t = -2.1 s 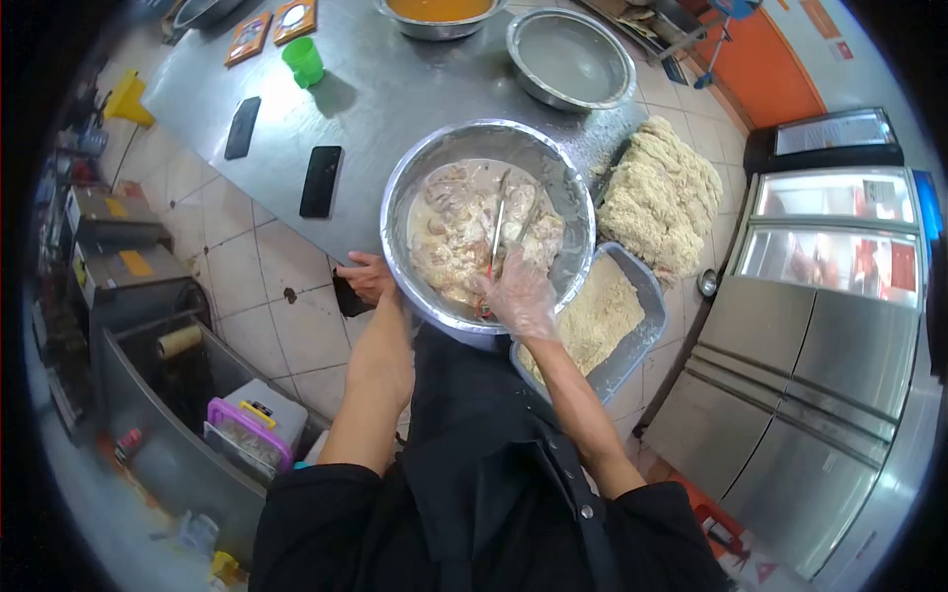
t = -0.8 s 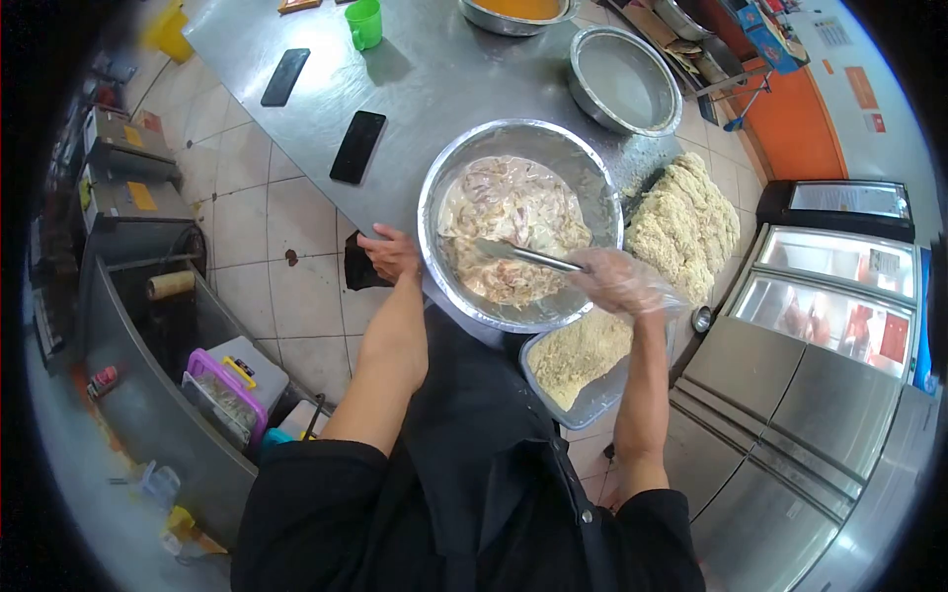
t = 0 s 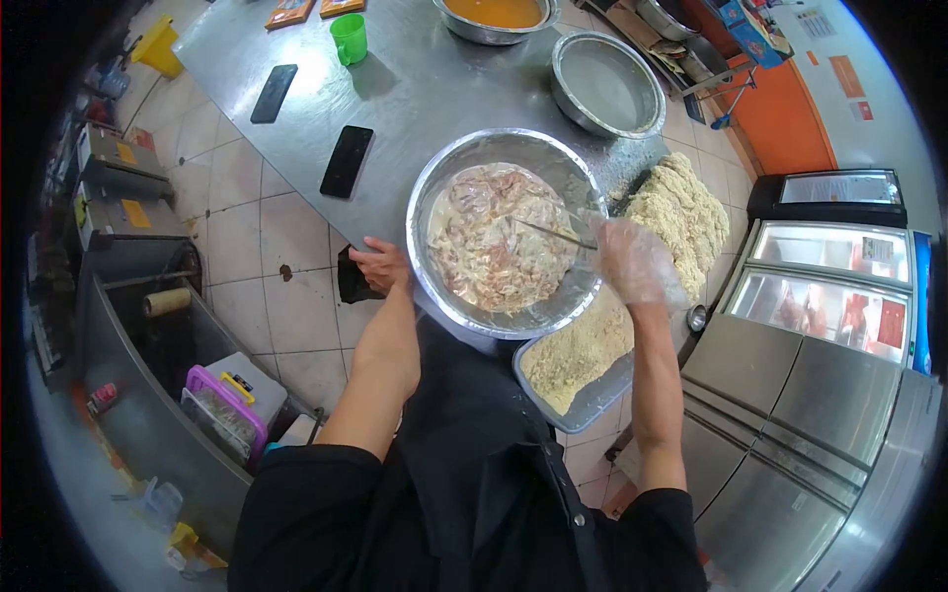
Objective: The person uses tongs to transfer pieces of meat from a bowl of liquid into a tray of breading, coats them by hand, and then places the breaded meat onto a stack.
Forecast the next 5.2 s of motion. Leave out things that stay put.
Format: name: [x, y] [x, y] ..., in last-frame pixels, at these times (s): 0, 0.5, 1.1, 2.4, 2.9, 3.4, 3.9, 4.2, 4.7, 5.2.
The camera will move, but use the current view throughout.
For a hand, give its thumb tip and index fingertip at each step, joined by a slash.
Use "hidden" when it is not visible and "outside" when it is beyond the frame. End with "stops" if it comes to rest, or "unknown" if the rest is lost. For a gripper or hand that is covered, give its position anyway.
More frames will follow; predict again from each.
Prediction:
metal tongs with red handle: [554, 234] [552, 216] [563, 215] [560, 282] stops
piece of meat: hidden hidden [499, 205] [615, 324] [615, 324] hidden hidden hidden hidden hidden
right hand: [595, 239]/[594, 218] [602, 204]/[606, 207] [618, 230]/[607, 219] [589, 337]/[601, 329] [585, 353]/[574, 357] [586, 347]/[577, 349] [635, 327]/[632, 327] [604, 313]/[610, 307] [609, 313]/[609, 310] [571, 370]/[583, 339]

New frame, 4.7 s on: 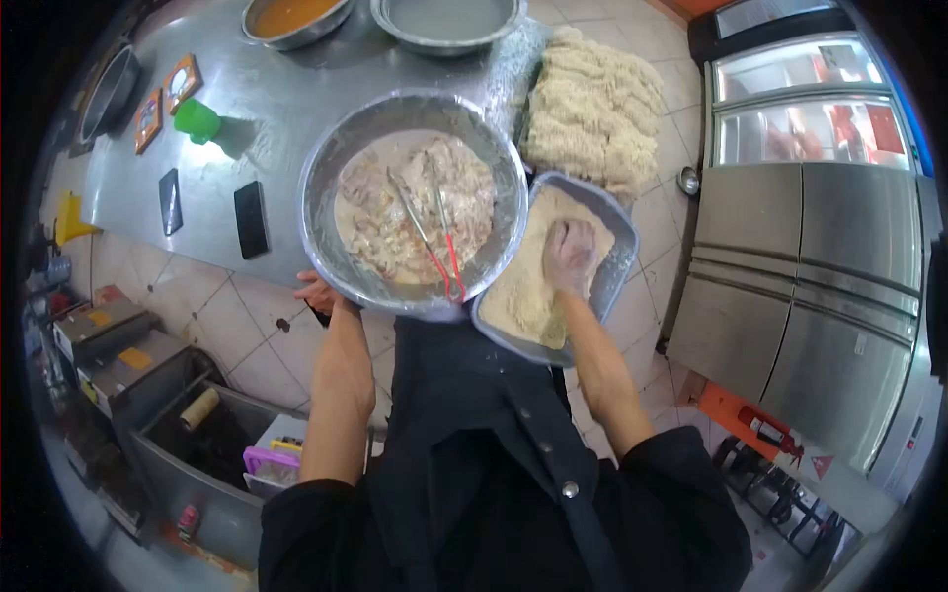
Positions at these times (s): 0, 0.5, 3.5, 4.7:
right hand: [558, 226]/[560, 222] [549, 300]/[550, 262] [551, 226]/[559, 214] [580, 266]/[583, 243]

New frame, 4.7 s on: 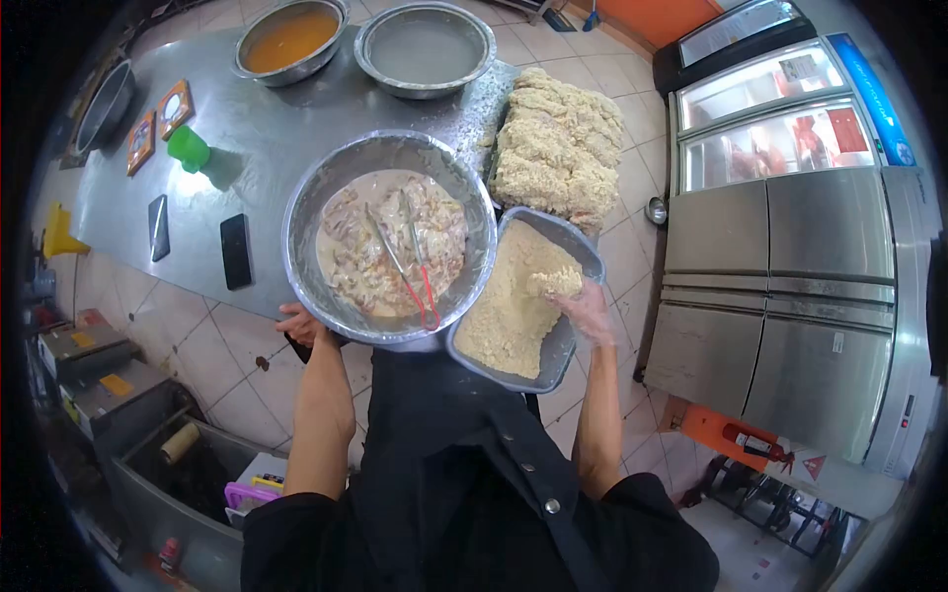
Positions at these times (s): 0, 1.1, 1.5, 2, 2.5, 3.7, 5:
metal tongs with red handle: [406, 260] [406, 260] [406, 260] [406, 260] [406, 260] [439, 239] [539, 238]
piece of meat: [557, 281] [599, 166] [600, 172] [592, 170] hidden hidden hidden
piece of meat: hidden hidden hidden hidden hidden [399, 244] [470, 214]
right hand: [548, 294]/[551, 272] [611, 170]/[601, 144] [614, 155]/[617, 152] [595, 155]/[600, 139] [491, 199]/[508, 203] [491, 245]/[484, 225] [603, 284]/[590, 252]

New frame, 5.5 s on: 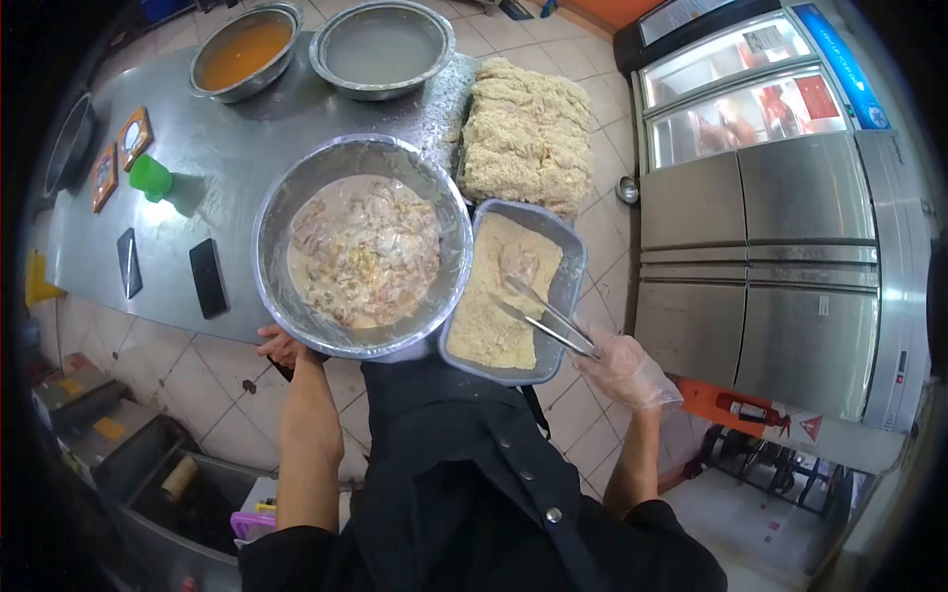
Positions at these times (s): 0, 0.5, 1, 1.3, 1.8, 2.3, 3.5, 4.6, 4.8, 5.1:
metal tongs with red handle: [548, 318] [369, 257] stops
right hand: [586, 355]/[586, 311] [516, 287]/[516, 276] [533, 295]/[508, 294] [510, 300]/[515, 309] [519, 245]/[525, 238] [502, 252]/[511, 259] [493, 314]/[511, 304] [515, 249]/[519, 246] [517, 251]/[507, 242] [522, 266]/[523, 244]

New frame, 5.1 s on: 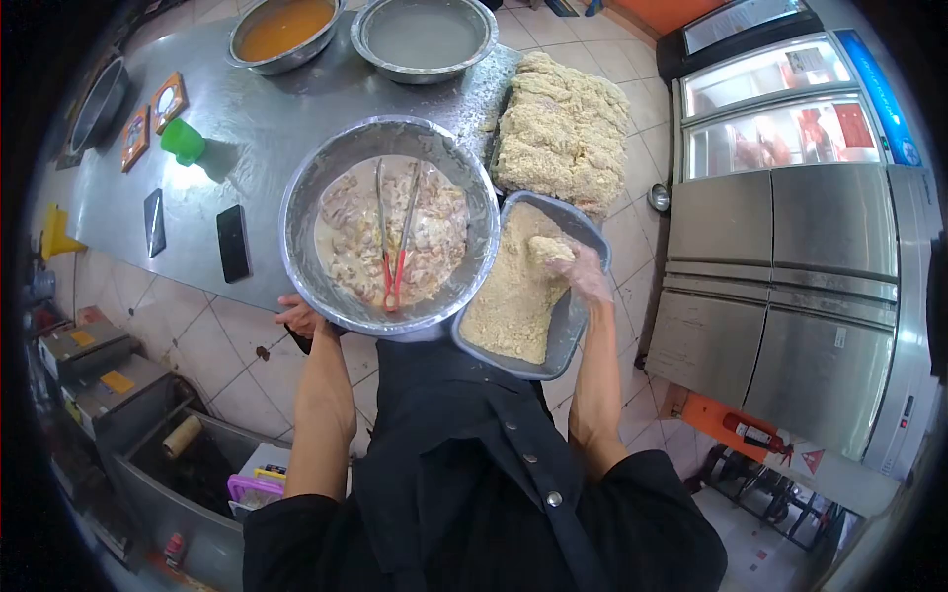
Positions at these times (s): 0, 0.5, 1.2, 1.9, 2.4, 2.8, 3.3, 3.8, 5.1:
piece of meat: [550, 252] [545, 276] [577, 241] [564, 109] hidden hidden hidden hidden hidden
right hand: [546, 261]/[549, 240] [556, 261]/[544, 253] [581, 256]/[577, 226] [551, 101]/[571, 90] [577, 112]/[588, 108] [509, 97]/[516, 83] [550, 122]/[547, 96] [507, 269]/[520, 247] [550, 262]/[562, 252]

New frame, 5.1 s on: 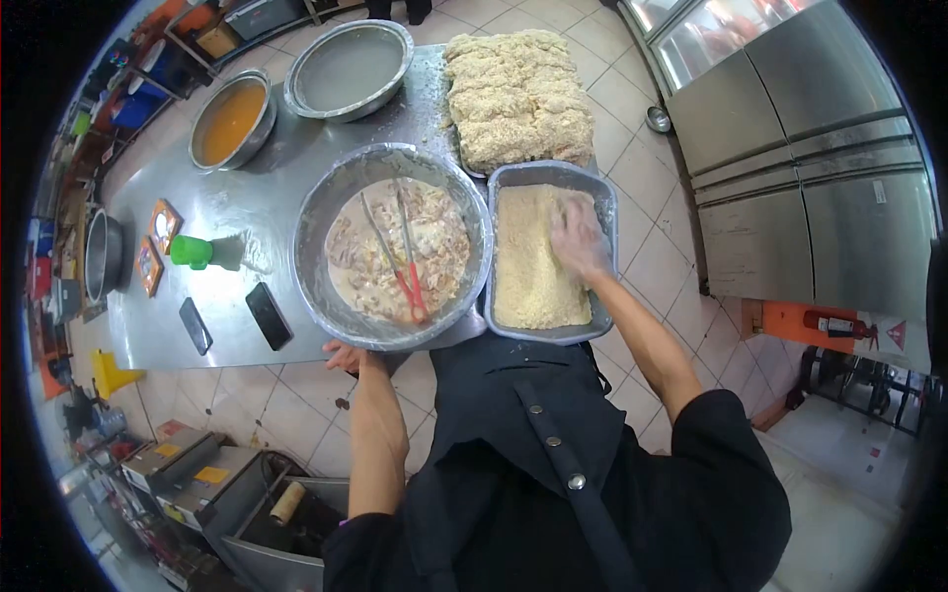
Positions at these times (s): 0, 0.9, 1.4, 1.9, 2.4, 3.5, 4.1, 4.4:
metal tongs with red handle: [397, 253] [397, 253] [397, 253] [397, 253] [397, 253] [390, 230] [380, 202] [367, 274]
right hand: [552, 220]/[560, 206] [540, 240]/[542, 206] [526, 219]/[525, 201] [530, 249]/[523, 218] [557, 218]/[562, 222] [396, 269]/[407, 261] [402, 185]/[406, 180] [383, 250]/[386, 243]

